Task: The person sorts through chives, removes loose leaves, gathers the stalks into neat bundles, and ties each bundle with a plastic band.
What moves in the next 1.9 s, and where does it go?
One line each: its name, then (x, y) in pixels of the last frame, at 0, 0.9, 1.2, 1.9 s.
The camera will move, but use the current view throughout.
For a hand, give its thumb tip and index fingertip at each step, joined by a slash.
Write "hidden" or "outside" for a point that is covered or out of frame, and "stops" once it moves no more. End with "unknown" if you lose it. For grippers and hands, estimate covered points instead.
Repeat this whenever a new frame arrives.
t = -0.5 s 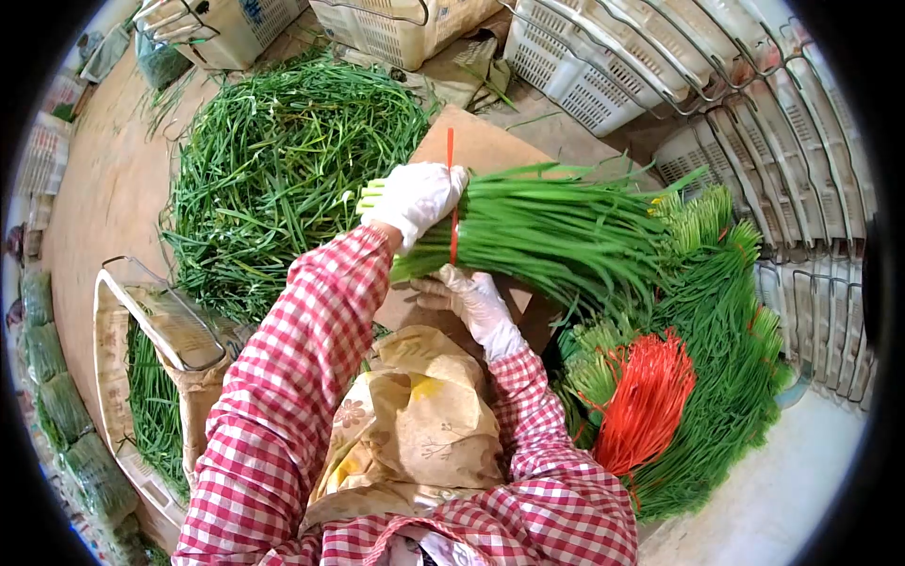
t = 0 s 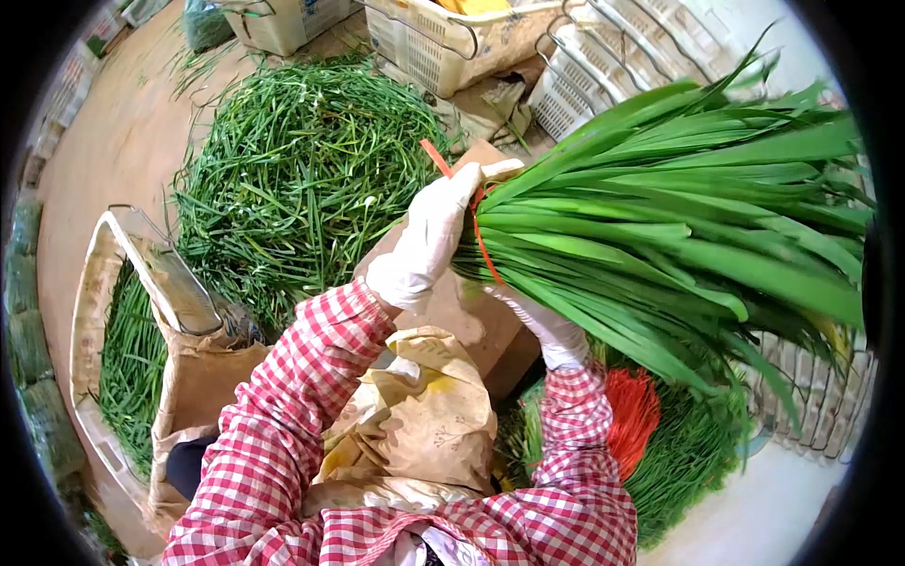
tied bundle of green chives: (622, 226) (602, 202) (543, 235) (511, 240)
left hand: (470, 176)/(502, 179) (454, 222)/(465, 205) (469, 204)/(475, 190) (442, 170)/(460, 152)
right hand: (489, 285)/(511, 249) (476, 284)/(491, 250) (439, 290)/(437, 265) (424, 208)/(429, 197)

